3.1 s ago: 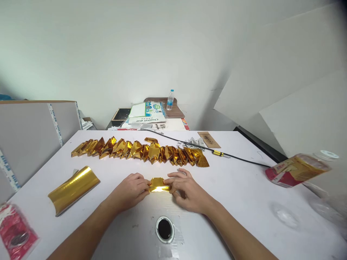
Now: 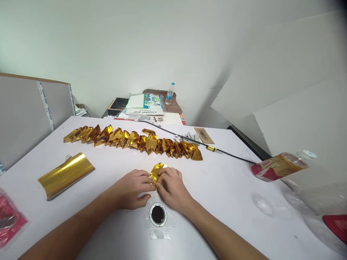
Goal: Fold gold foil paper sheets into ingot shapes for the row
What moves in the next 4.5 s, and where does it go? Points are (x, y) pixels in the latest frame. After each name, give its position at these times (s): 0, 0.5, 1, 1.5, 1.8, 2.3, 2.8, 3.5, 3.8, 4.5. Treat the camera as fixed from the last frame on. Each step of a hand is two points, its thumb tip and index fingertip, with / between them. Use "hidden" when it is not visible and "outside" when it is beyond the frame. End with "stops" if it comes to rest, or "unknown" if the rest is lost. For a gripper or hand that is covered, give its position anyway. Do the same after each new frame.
left hand: (148, 195)/(154, 192) (149, 190)/(153, 193) (148, 190)/(153, 193) (148, 192)/(155, 193) (150, 188)/(153, 193) (149, 189)/(151, 194) (142, 176)/(140, 179) (142, 179)/(152, 177) (153, 182)/(158, 180) (154, 188)/(156, 184)
right hand: (158, 184)/(158, 185) (158, 185)/(159, 185) (158, 183)/(155, 175) (158, 183)/(156, 176) (159, 184)/(156, 176) (167, 172)/(165, 166) (160, 180)/(157, 178) (158, 181)/(155, 182) (159, 180)/(159, 183) (155, 187)/(156, 186)

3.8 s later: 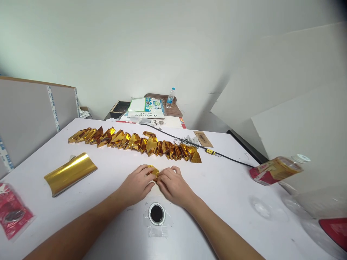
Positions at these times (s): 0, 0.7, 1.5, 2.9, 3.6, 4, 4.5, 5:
left hand: (153, 182)/(158, 181) (154, 188)/(156, 185) (150, 180)/(156, 180) (147, 185)/(154, 180) (141, 180)/(149, 175) (144, 181)/(144, 184) (140, 178)/(143, 180) (143, 177)/(143, 180)
right hand: (159, 180)/(158, 183) (155, 187)/(156, 186) (151, 184)/(154, 183) (156, 193)/(150, 188) (159, 185)/(160, 182) (158, 185)/(161, 180) (156, 185)/(159, 181) (159, 179)/(159, 180)

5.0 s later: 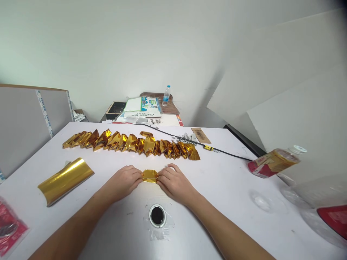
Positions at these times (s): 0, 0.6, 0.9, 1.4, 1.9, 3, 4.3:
left hand: (142, 179)/(142, 182) (141, 177)/(142, 180) (139, 179)/(150, 177) (144, 181)/(149, 179) (143, 183)/(150, 179) (141, 182)/(148, 174) (136, 184)/(142, 186)

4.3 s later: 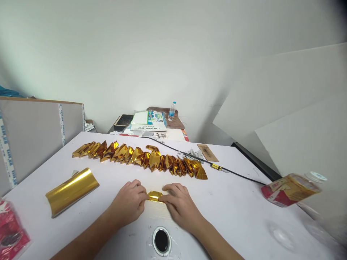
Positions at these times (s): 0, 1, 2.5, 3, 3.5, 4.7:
gold foil paper ingot: (155, 196) (158, 194) (129, 152) stops
left hand: (141, 200)/(147, 202) (150, 193)/(148, 192) (98, 177)/(92, 176) unknown
right hand: (168, 200)/(157, 199) (162, 201)/(159, 190) (156, 204)/(154, 194) (155, 210)/(153, 201) (160, 216)/(153, 190) (170, 196)/(170, 175)

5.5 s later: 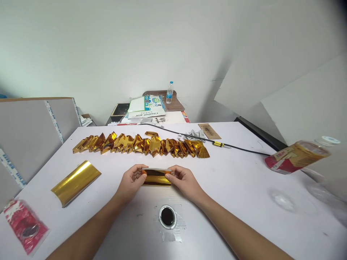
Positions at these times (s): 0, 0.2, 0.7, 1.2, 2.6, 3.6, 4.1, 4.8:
left hand: (150, 174)/(147, 168) (148, 171)/(146, 169) (150, 172)/(147, 171) (149, 171)/(147, 172) (147, 171)/(146, 175) (146, 183)/(155, 186) (143, 191)/(157, 193) (147, 194)/(149, 190)
right hand: (164, 174)/(165, 174) (165, 173)/(166, 174) (170, 169)/(169, 170) (170, 168)/(171, 170) (170, 170)/(172, 174) (165, 182)/(161, 182) (166, 191)/(159, 192) (168, 190)/(169, 187)

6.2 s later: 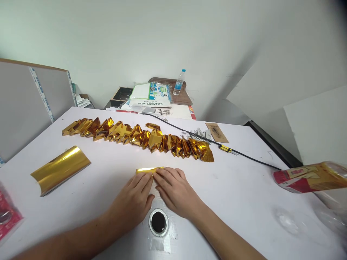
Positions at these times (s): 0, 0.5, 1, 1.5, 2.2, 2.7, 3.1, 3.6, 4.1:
gold foil sheet with white back: (149, 172) (151, 171) (150, 171) (151, 172) (152, 176) stops
left hand: (151, 194)/(158, 178) (156, 194)/(155, 176) (157, 194)/(155, 176) (149, 188)/(149, 177) (141, 176)/(144, 175) (139, 183)/(143, 183) (141, 186)/(144, 186) (140, 181)/(137, 185) (140, 181)/(136, 186)
right hand: (159, 186)/(152, 175) (155, 190)/(152, 175) (155, 189)/(152, 175) (159, 184)/(155, 178) (160, 180)/(160, 178) (162, 188)/(163, 188) (162, 191)/(164, 188) (164, 183)/(167, 187) (165, 184)/(167, 187)

